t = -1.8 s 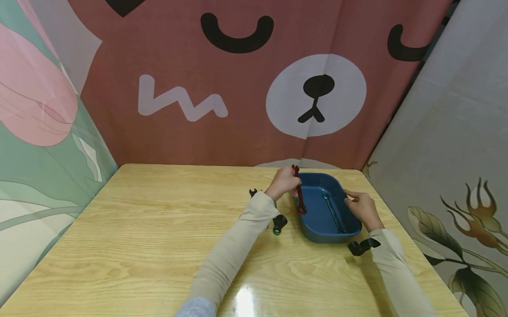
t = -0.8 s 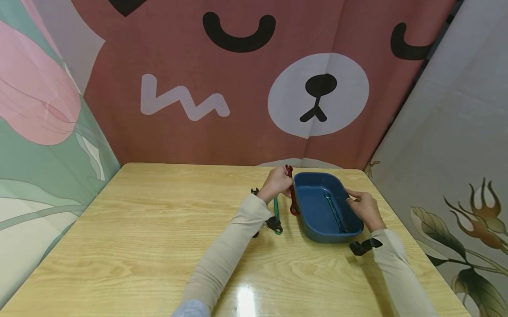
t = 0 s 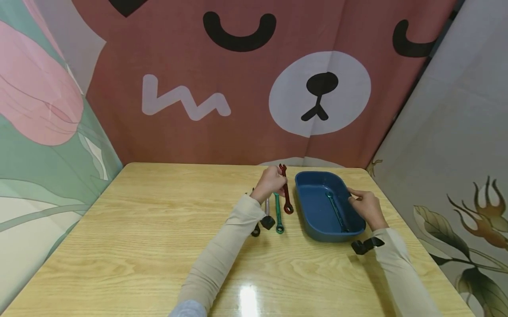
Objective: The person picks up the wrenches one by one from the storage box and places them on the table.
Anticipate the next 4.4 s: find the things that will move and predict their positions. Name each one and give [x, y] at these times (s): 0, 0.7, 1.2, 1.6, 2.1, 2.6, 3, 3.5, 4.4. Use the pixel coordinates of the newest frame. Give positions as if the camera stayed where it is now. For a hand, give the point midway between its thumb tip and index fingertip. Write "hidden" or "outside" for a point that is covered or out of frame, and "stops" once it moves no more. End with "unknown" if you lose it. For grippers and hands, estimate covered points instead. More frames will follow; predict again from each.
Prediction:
red wrench: [286, 188] [278, 187] [272, 189] [268, 193] [260, 195] [257, 197] [255, 199] [250, 202] [246, 209]
left hand: [287, 179] [280, 176] [273, 178] [268, 178] [260, 182] [258, 184] [255, 187] [251, 190] [245, 200]

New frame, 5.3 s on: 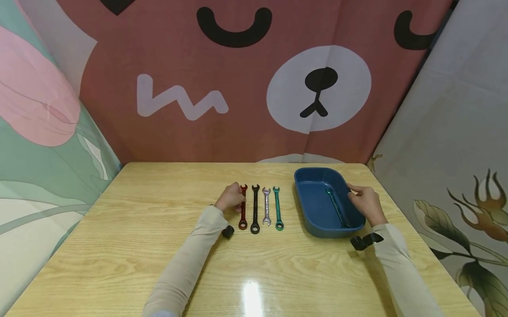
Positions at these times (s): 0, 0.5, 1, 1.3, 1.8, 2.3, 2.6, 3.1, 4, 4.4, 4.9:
left hand: [245, 197] [245, 189] [263, 177] [274, 176] [285, 177] [294, 179] [298, 179] [308, 181] [319, 182] [323, 184] [325, 184]

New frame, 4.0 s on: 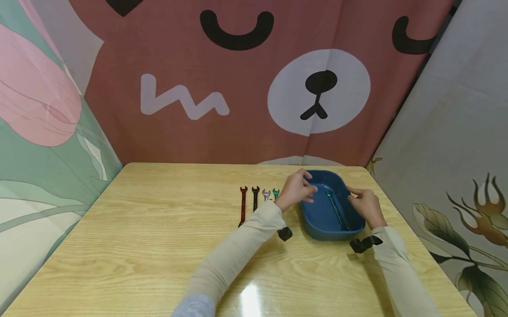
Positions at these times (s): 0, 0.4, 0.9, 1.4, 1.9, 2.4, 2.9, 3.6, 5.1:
left hand: [319, 184] [323, 186] [325, 186] [328, 187] [331, 188] [331, 188] [335, 188] [340, 186] [340, 196]

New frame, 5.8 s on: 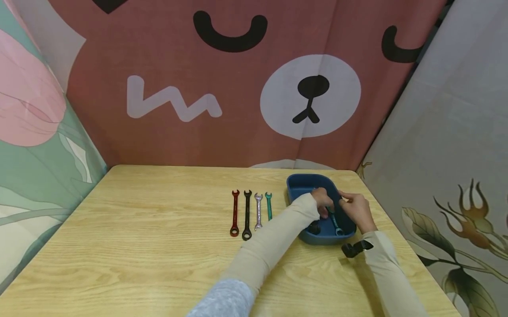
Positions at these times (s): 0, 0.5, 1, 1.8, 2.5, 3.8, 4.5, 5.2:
dark green wrench: [333, 217] [335, 215] [334, 214] [329, 213] [331, 205] [336, 198] [326, 193] [321, 194]
left hand: [335, 206] [334, 205] [334, 205] [329, 200] [336, 200] [341, 197] [329, 192] [326, 194]

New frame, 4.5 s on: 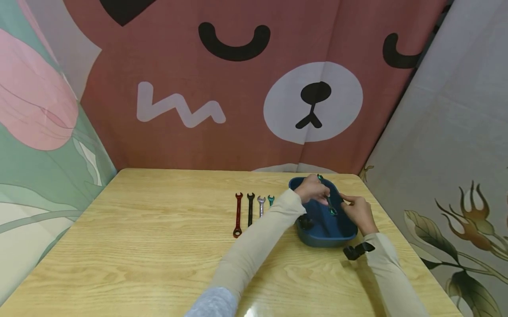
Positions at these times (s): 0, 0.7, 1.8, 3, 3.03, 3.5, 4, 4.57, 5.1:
dark green wrench: [327, 195] [322, 196] [313, 199] [308, 201] [308, 201] [302, 201] [298, 201] [294, 200] [290, 198]
left hand: [330, 195] [327, 196] [311, 193] [310, 192] [310, 192] [304, 193] [300, 192] [296, 191] [293, 189]

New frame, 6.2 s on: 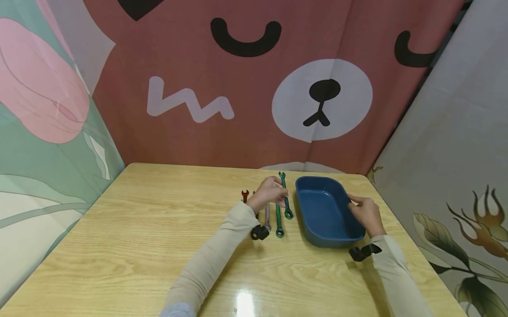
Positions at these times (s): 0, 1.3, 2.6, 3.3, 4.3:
dark green wrench: [286, 195] [276, 196] [264, 196] [258, 199] [249, 201]
left hand: [288, 188] [279, 188] [267, 189] [261, 190] [252, 194]

